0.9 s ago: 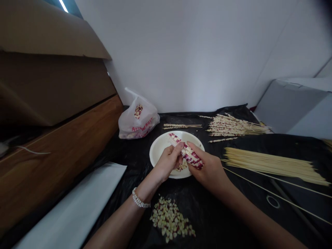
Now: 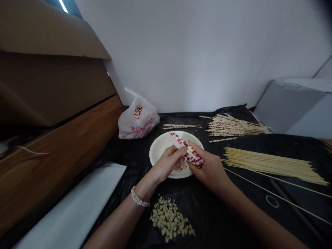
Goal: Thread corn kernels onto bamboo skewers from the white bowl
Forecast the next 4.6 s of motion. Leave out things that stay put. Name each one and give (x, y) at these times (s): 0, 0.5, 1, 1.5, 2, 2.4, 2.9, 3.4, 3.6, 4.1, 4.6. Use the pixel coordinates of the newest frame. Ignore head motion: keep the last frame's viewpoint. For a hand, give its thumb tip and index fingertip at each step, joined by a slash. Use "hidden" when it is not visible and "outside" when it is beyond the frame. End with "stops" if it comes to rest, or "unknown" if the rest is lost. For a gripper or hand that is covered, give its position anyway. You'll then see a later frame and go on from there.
left hand: (187, 148)/(183, 158) (182, 143)/(182, 155) (180, 141)/(179, 156) (174, 138)/(178, 151) (174, 138)/(174, 156) (175, 139)/(175, 155) (175, 138)/(178, 152) (172, 137)/(177, 152) (171, 136)/(173, 150) (170, 136)/(174, 148) (167, 136)/(168, 148)

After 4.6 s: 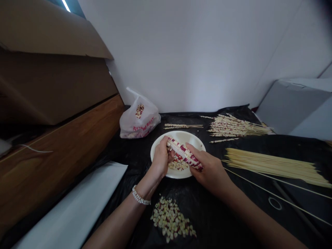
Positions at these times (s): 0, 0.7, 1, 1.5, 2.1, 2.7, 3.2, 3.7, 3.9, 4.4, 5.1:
left hand: (168, 135)/(169, 148) (168, 137)/(173, 148) (168, 135)/(171, 149) (171, 140)/(173, 151) (170, 136)/(172, 152) (174, 137)/(174, 153) (174, 139)/(174, 154) (174, 138)/(177, 153) (178, 139)/(177, 154) (179, 141)/(178, 156) (182, 143)/(180, 157)
right hand: (193, 164)/(186, 145) (193, 163)/(186, 143) (194, 164)/(187, 145) (193, 162)/(187, 142) (198, 160)/(186, 146) (198, 159)/(185, 147) (197, 163)/(186, 145) stops

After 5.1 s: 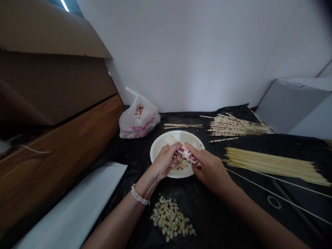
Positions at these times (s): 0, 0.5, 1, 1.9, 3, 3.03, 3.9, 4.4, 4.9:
left hand: (182, 142)/(179, 157) (183, 149)/(180, 154) (185, 143)/(181, 158) (188, 144)/(183, 157) (189, 146)/(185, 157) (189, 145)/(184, 157) (185, 145)/(186, 153) (189, 147)/(188, 154) (189, 148)/(186, 153)

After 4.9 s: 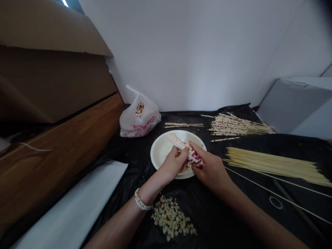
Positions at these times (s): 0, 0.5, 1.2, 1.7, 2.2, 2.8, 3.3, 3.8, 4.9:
left hand: (190, 147)/(187, 152) (190, 144)/(189, 156) (185, 153)/(185, 155) (187, 142)/(184, 159) (187, 144)/(183, 163) (187, 142)/(184, 160) (190, 146)/(184, 159) (185, 153)/(185, 159) (186, 159)/(186, 158)
right hand: (195, 162)/(190, 142) (198, 161)/(192, 141) (201, 156)/(195, 137) (201, 157)/(191, 140) (197, 161)/(192, 143) (199, 159)/(193, 143) (199, 159)/(193, 143) (200, 156)/(189, 144) (200, 157)/(192, 143)

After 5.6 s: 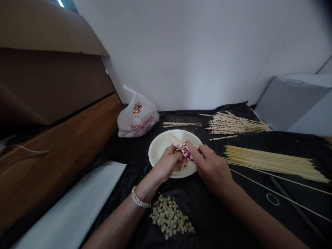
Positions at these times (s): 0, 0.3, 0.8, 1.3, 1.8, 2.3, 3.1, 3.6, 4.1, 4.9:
left hand: (184, 160)/(183, 156) (183, 151)/(182, 159) (183, 160)/(183, 157) (187, 143)/(184, 154) (184, 147)/(183, 156) (185, 150)/(184, 159) (184, 152)/(183, 160) (185, 156)/(184, 156) (186, 143)/(184, 155) (187, 145)/(185, 156)

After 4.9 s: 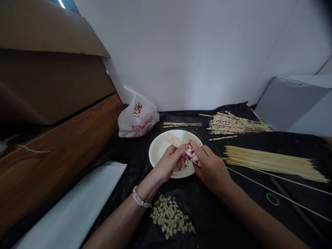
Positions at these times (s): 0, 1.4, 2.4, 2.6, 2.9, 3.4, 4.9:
left hand: (188, 145)/(185, 156) (185, 156)/(184, 158) (183, 155)/(182, 158) (184, 159)/(183, 159) (184, 152)/(184, 160) stops

